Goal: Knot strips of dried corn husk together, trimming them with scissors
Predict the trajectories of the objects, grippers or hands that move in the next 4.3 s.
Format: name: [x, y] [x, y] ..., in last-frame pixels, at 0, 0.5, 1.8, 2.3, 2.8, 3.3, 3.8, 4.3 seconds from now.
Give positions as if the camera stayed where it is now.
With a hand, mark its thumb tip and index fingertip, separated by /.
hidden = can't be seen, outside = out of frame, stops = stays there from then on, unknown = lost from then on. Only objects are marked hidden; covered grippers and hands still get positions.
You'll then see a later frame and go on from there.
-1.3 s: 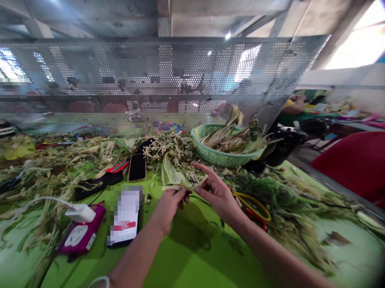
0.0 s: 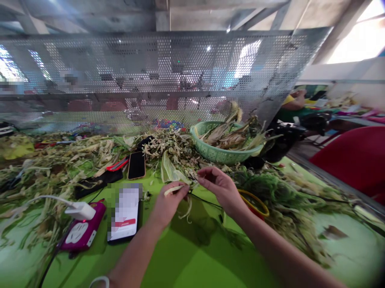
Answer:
left hand: [191, 186]/[190, 190] [183, 182]/[182, 181] [183, 182]/[182, 184] [189, 198]/[188, 197] [186, 186]/[186, 186] [184, 182]/[182, 187] [189, 185]/[187, 189] [191, 187]/[189, 188]
right hand: [199, 178]/[200, 175] [188, 189]/[189, 189] [192, 187]/[189, 185] [185, 200]/[178, 195] [195, 188]/[193, 185] [194, 189]/[186, 184] [192, 189]/[189, 189] [194, 183]/[195, 182]

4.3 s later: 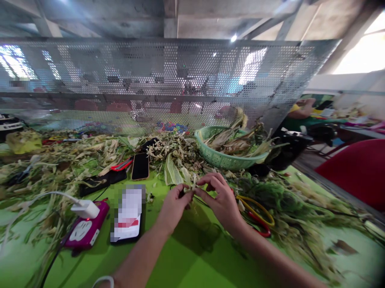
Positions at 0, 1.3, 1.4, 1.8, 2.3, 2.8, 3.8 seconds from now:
left hand: [195, 191]/[193, 192] [195, 191]/[193, 194] [195, 191]/[192, 193] [190, 192]/[188, 197] [194, 193]/[193, 198] [188, 187]/[188, 195] [195, 195]/[193, 198]
right hand: [199, 188]/[200, 187] [196, 188]/[200, 194] [196, 187]/[200, 193] [196, 193]/[197, 196] [200, 188]/[199, 186] [194, 194]/[197, 197] [195, 193]/[194, 193]

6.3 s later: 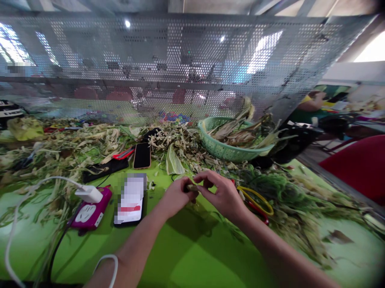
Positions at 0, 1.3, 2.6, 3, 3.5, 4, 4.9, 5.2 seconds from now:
left hand: [199, 194]/[197, 189] [201, 189]/[193, 187] [193, 183]/[197, 180] [196, 184]/[199, 177] [201, 192]/[205, 177] [199, 184]/[202, 180] [194, 186]/[194, 189] [195, 183]/[195, 189]
right hand: [200, 186]/[195, 181] [199, 182]/[199, 179] [202, 180]/[199, 177] [199, 185]/[196, 178] [204, 181]/[200, 176] [202, 182]/[198, 177] [207, 180]/[199, 175] [205, 182]/[198, 176]

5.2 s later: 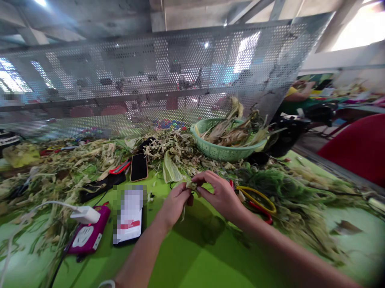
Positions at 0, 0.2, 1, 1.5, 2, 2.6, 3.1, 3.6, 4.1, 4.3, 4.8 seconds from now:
left hand: [192, 190]/[192, 196] [192, 190]/[191, 195] [196, 195]/[202, 196] [199, 199]/[204, 203] [196, 193]/[200, 197] [188, 185]/[188, 182] [188, 182]/[197, 184] [190, 185]/[191, 180] [191, 184]/[192, 181] [190, 182]/[190, 182] [190, 184]/[188, 183]
right hand: [201, 187]/[193, 182] [201, 188]/[194, 183] [196, 185]/[192, 184] [198, 182]/[199, 183] [198, 182]/[195, 179] [196, 189]/[192, 188] [193, 192]/[192, 191] [196, 194]/[195, 194] [197, 194]/[196, 195] [196, 196]/[194, 197] [199, 182]/[195, 179]

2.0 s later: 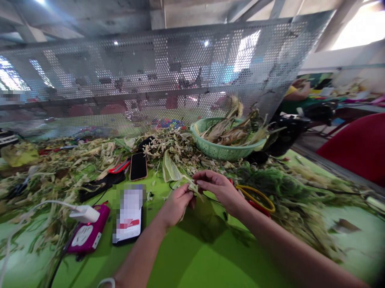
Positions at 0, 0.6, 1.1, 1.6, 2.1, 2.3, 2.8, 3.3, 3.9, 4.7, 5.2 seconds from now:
knotted corn husk strips on a thin wire: [192, 186] [184, 183] [188, 182] [189, 181] [189, 180] [188, 180] [187, 184] [186, 185] [194, 185] [187, 184] [191, 184]
left hand: [196, 192]/[200, 196] [187, 184]/[188, 181] [187, 181]/[196, 183] [190, 184]/[190, 179] [190, 183]/[191, 180] [189, 181]/[189, 182] [189, 183]/[187, 182] [186, 181]/[186, 184] [198, 188]/[201, 189] [187, 182]/[189, 187] [193, 185]/[195, 190]
right hand: [198, 181]/[195, 179] [195, 188]/[192, 187] [192, 191]/[192, 190] [195, 193]/[194, 193] [197, 193]/[195, 194] [196, 195]/[194, 196] [198, 181]/[195, 178] [198, 181]/[198, 184] [196, 181]/[200, 184] [194, 185]/[198, 187] [196, 181]/[196, 185]

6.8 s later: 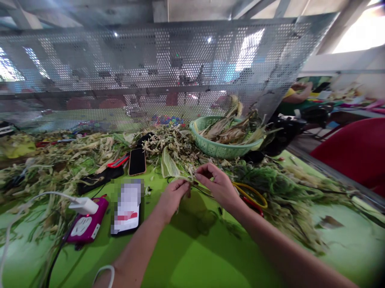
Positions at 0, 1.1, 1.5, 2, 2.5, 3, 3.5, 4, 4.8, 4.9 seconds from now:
knotted corn husk strips on a thin wire: [189, 182] [187, 179] [188, 179] [187, 179] [189, 180] [191, 182] [188, 179] [182, 176] stops
left hand: [193, 184]/[195, 189] [189, 181]/[186, 180] [190, 181]/[189, 181] [187, 179]/[187, 183] [192, 184]/[192, 187] [193, 188]/[196, 189] [189, 180]/[189, 184] [183, 175]/[182, 175] stops
right hand: [196, 176]/[197, 176] [190, 187]/[193, 187] [195, 181]/[197, 185] [193, 180]/[196, 184] [193, 178]/[195, 178] [192, 180]/[196, 181] [193, 175]/[194, 176] [188, 180]/[191, 185] [194, 177]/[194, 175] [193, 178]/[192, 176]

